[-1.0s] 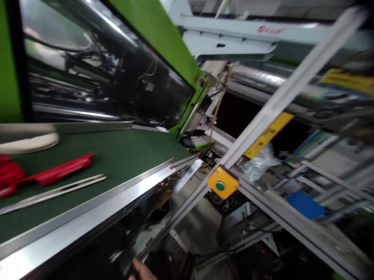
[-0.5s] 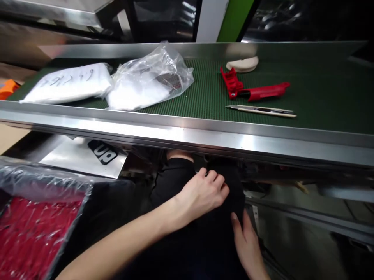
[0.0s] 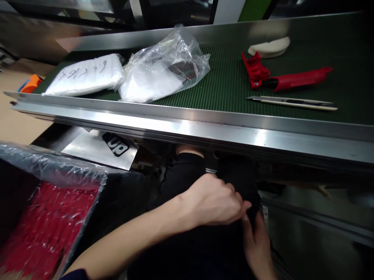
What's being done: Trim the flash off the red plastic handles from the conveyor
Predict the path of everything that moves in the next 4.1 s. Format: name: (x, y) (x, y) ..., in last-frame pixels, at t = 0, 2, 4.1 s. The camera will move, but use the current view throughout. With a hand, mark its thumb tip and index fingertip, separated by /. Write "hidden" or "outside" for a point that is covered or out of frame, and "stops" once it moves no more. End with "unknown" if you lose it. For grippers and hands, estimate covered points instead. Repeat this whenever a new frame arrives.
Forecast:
red plastic handle: (299, 79) (299, 79) (207, 188)
left hand: (248, 204)/(228, 202) (243, 227)/(230, 231) (186, 183)/(180, 163)
right hand: (245, 216)/(249, 203) (247, 218)/(254, 205) (235, 179)/(233, 170)

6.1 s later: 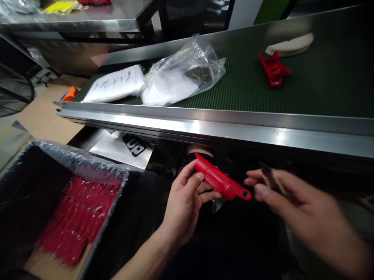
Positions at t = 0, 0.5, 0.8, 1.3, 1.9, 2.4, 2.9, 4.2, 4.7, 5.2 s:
red plastic handle: (222, 180) (231, 177) (231, 177) (220, 186) (221, 211) (222, 213) (223, 217) (213, 191) (227, 213) (227, 213)
cream-handled trimming knife: (273, 182) (273, 202) (273, 204) (277, 215) (252, 169) (282, 175) (274, 179) (274, 242) (291, 188) (304, 180)
left hand: (204, 172)/(203, 160) (209, 174)/(210, 160) (210, 175)/(212, 163) (213, 168)/(212, 163) (220, 186)/(222, 173) (221, 190)/(225, 178) (223, 194)/(227, 180) (208, 162)/(217, 158) (253, 199)/(234, 189) (254, 207)/(238, 192)
right hand: (253, 190)/(245, 181) (261, 186)/(249, 187) (263, 187)/(252, 191) (243, 214)/(239, 201) (266, 188)/(248, 165) (265, 192)/(245, 171) (264, 195)/(244, 172) (258, 237)/(226, 223) (248, 190)/(248, 170) (247, 175)/(238, 181)

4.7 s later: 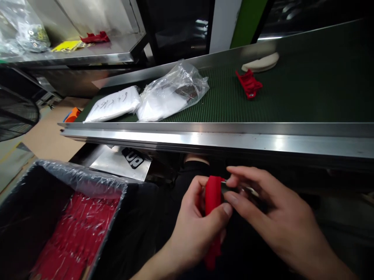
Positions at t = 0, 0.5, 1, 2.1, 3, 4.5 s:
red plastic handle: (213, 218) (213, 218) (213, 221) (211, 220) (211, 223) (213, 238)
cream-handled trimming knife: (248, 189) (253, 183) (253, 184) (236, 176) (247, 186) (262, 199)
left hand: (234, 202)/(220, 194) (238, 210)/(225, 197) (239, 211)/(224, 201) (236, 211)/(220, 202) (235, 214)/(223, 203) (219, 212)/(237, 212)
right hand: (229, 194)/(227, 176) (229, 180)/(222, 187) (233, 182)/(229, 173) (258, 198)/(241, 179) (266, 204)/(247, 185) (261, 213)/(240, 201)

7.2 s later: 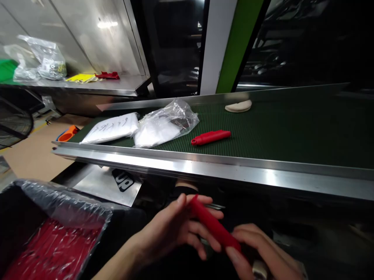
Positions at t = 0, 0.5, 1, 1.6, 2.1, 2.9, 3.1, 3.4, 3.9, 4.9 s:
red plastic handle: (214, 226) (188, 249) (190, 258) (190, 262) (189, 262) (179, 237) (178, 233) (176, 226) (187, 256) (186, 272)
cream-handled trimming knife: hidden (229, 225) (209, 215) (207, 216) (206, 219) (219, 257) (216, 261) (210, 258) (236, 224) (234, 235)
left hand: (192, 201)/(215, 204) (198, 224)/(199, 215) (195, 232)/(199, 223) (195, 234)/(199, 225) (195, 231)/(199, 224) (186, 206)/(189, 204) (185, 202)/(189, 201) (184, 196)/(185, 196) (209, 234)/(201, 223) (202, 242)/(208, 239)

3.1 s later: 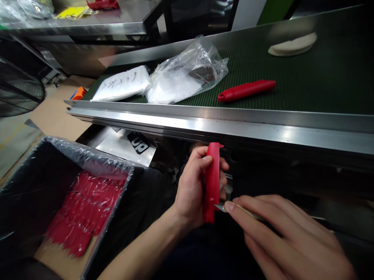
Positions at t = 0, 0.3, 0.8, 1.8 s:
red plastic handle: (212, 182) (210, 175) (220, 205) (217, 219)
cream-handled trimming knife: (245, 212) (240, 208) (276, 181) (275, 190)
left hand: (211, 157)/(215, 156) (209, 151)/(210, 151) (243, 187)/(230, 177) (232, 194)/(238, 192)
right hand: (251, 221)/(227, 210) (268, 224)/(245, 213) (269, 194)/(252, 175) (269, 198)/(251, 184)

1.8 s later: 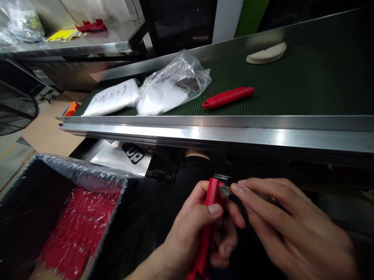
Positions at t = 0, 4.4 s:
red plastic handle: (205, 229) (171, 191)
left hand: (218, 202)/(225, 199) (169, 182)/(179, 181)
right hand: (254, 204)/(234, 191) (167, 93)/(178, 102)

